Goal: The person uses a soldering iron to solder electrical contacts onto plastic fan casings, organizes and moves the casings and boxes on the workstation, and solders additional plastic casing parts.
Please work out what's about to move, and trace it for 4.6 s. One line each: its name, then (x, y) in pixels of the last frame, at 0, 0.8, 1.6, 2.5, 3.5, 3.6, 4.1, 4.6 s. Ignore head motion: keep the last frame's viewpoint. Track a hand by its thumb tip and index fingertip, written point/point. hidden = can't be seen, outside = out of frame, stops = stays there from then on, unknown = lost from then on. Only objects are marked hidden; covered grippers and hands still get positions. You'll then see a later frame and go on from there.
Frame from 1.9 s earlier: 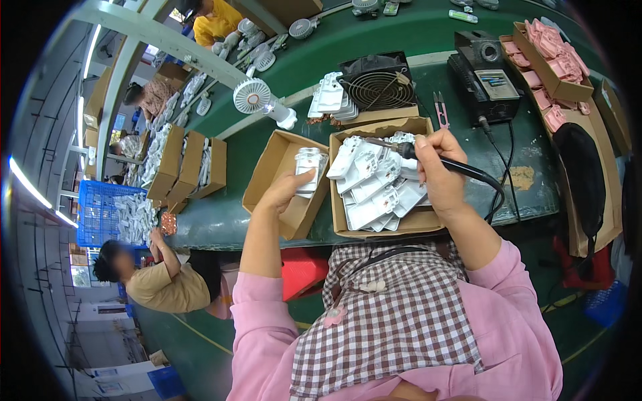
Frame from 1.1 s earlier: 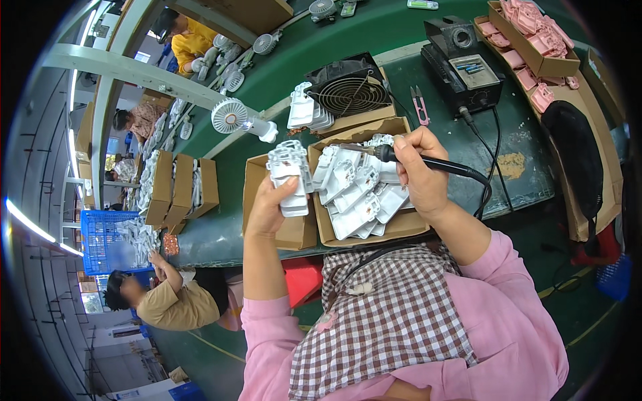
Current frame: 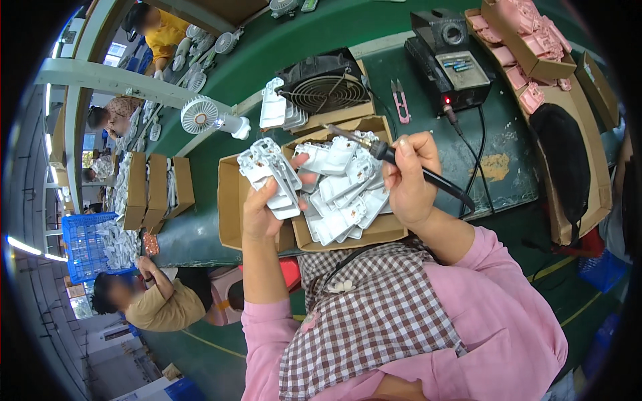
black soldering iron: (380, 149) (390, 162) (364, 170) (357, 170) (355, 169) (355, 169) (354, 169) (362, 174)
small stack of white casings: (270, 177) (287, 169) (297, 155) (302, 156) (305, 156) (305, 156) (306, 157) (286, 160)
left hand: (273, 180)/(285, 153) (302, 179)/(290, 158) (310, 166)/(301, 151) (315, 166)/(306, 150) (319, 167)/(309, 151) (319, 167)/(308, 150) (320, 168)/(310, 151) (292, 180)/(285, 149)
right hand: (403, 142)/(401, 148) (408, 147)/(409, 160) (386, 170)/(390, 169) (375, 162)/(387, 175) unknown

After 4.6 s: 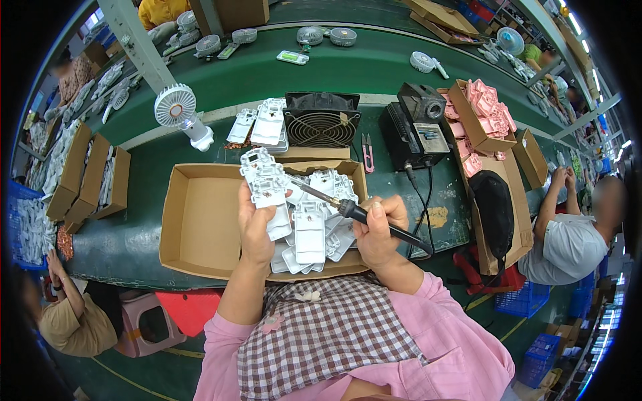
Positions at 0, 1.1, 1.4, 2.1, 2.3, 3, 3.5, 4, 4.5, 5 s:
black soldering iron: (348, 209) (329, 215) (330, 216) (331, 214) (329, 215) (336, 212) (341, 212) (331, 214) stops
left hand: (271, 204)/(262, 171) (275, 200)/(261, 173) (276, 201)/(262, 174) (278, 202)/(267, 176) (279, 203)/(268, 175) (279, 202)/(266, 174) (255, 192)/(245, 178) (275, 196)/(269, 182) stops
right hand: (374, 206)/(375, 215) (350, 208)/(358, 220) (351, 209)/(358, 221) (353, 209)/(359, 220) (351, 209)/(358, 220) (357, 208)/(362, 219) (365, 211)/(369, 219) (352, 211)/(357, 219) (346, 211)/(353, 219) (355, 208)/(359, 217)

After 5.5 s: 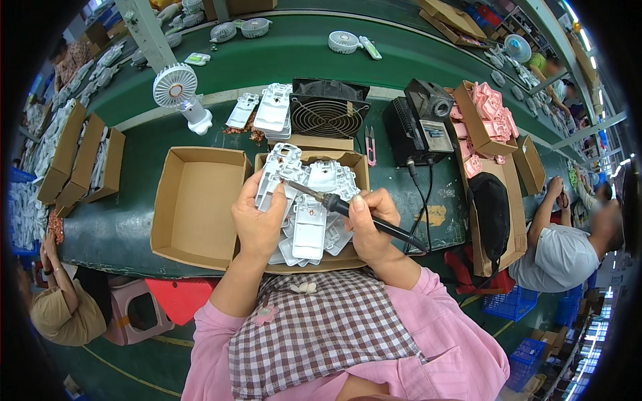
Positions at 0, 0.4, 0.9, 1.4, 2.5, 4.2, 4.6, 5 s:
black soldering iron: (339, 203) (344, 203) (340, 202) (336, 201) (339, 204) (348, 199) (345, 198) (396, 208)
small stack of white casings: (280, 175) (258, 168) (276, 180) (277, 182) (277, 180) (283, 188) (283, 188) hidden
left hand: (281, 188)/(274, 170) (270, 182)/(255, 161) (274, 184)/(276, 174) (278, 186)/(280, 178) (277, 181)/(285, 175) (265, 206)/(249, 179) (257, 235)/(248, 212) (250, 239)/(246, 231)

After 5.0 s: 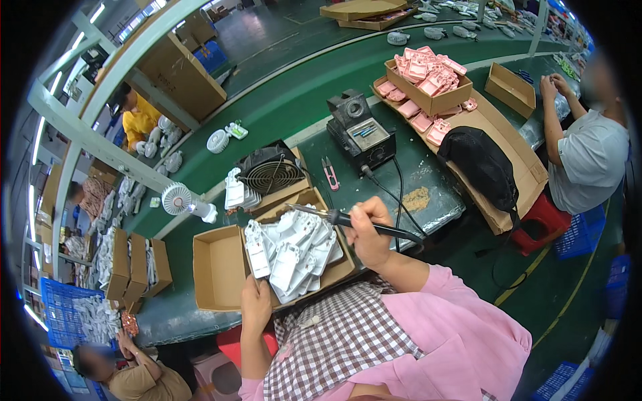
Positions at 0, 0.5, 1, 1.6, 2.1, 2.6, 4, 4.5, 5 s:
black soldering iron: (334, 218) (401, 209) (396, 197) (387, 199) (324, 234) (311, 254) (314, 250) (311, 250) (312, 241)
cardboard box of white casings: (297, 248) (228, 223) (233, 105) (236, 118) (177, 164) stops
shallow cardboard box: (221, 269) (221, 269) (221, 269) (221, 269) (235, 269) (317, 257) stops
cardboard box heaped with white casings: (112, 263) (112, 263) (112, 263) (112, 263) (112, 263) (112, 263) (114, 266) (112, 287) (183, 301)
left hand: (263, 283)/(261, 279) (170, 266)/(178, 263) (203, 130)/(209, 132) (230, 133)/(230, 134) (215, 296)/(199, 283) (243, 265)/(239, 252) (111, 286)/(119, 283) (119, 322)/(124, 312) (201, 341)/(204, 323)
right hand: (355, 209)/(358, 216) (423, 205)/(423, 212) (417, 190)/(416, 201) (401, 188)/(404, 201) (331, 241)/(340, 229) (321, 263)/(324, 252) (323, 252)/(329, 247) (320, 252)/(326, 247) (322, 243)/(326, 237)

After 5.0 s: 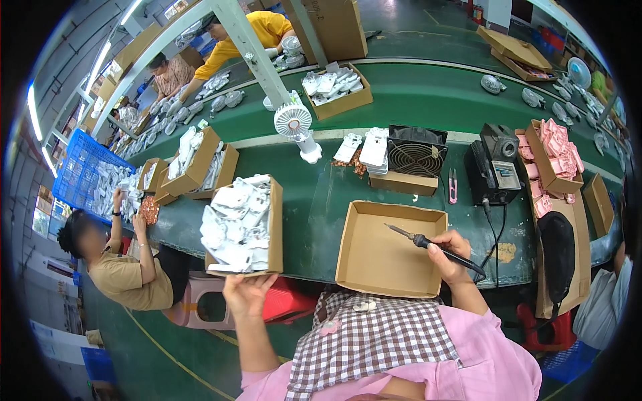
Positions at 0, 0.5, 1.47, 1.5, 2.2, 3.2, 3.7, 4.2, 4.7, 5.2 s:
black soldering iron: (421, 241) (428, 230) (425, 221) stops
cardboard box heaped with white casings: (243, 226) (286, 210) stops
thick stack of white casings: hidden hidden hidden hidden hidden (256, 196) (261, 196) (251, 223) (258, 227) (258, 234)
left hand: (240, 277)/(250, 258) (306, 244)/(316, 244) (272, 142)/(255, 121) (279, 134)/(260, 109) (297, 120)/(282, 108) (256, 198)/(251, 189) (266, 200)/(261, 189) (246, 228)/(253, 209) (252, 240)/(255, 221) (254, 245)/(255, 225)
right hand: (431, 247)/(435, 244) (437, 235)/(441, 233) (437, 224)/(440, 227) stops

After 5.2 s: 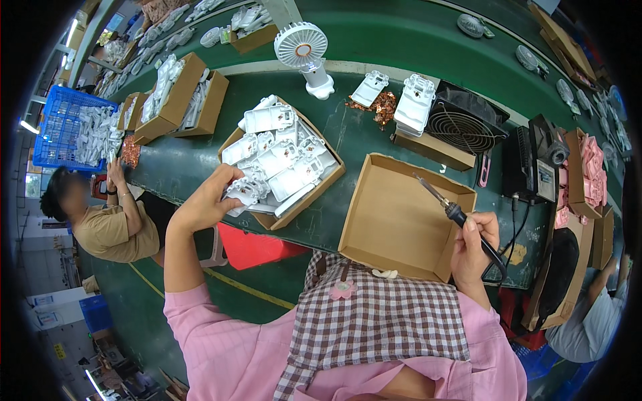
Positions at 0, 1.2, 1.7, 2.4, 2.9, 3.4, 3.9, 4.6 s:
black soldering iron: (455, 213) (455, 213) (455, 212) (455, 213) (453, 211) (461, 206) (473, 213) (445, 220)
thick stack of white casings: (246, 191) (240, 160) (261, 128) (258, 129) (238, 141) (198, 161) (377, 170) (389, 168)
left hand: (240, 205)/(242, 180) (231, 183)/(228, 149) (248, 152)/(252, 114) (252, 152)/(249, 109) (247, 159)/(231, 131) (210, 170)/(195, 144) (387, 195)/(380, 156) (401, 189)/(378, 149)
right hand: (471, 219)/(471, 219) (472, 219)/(472, 220) (472, 219)/(472, 220) (472, 219)/(473, 220) (468, 218)/(469, 220) (478, 214)/(477, 214) (486, 225)/(489, 222) (457, 226)/(462, 232)

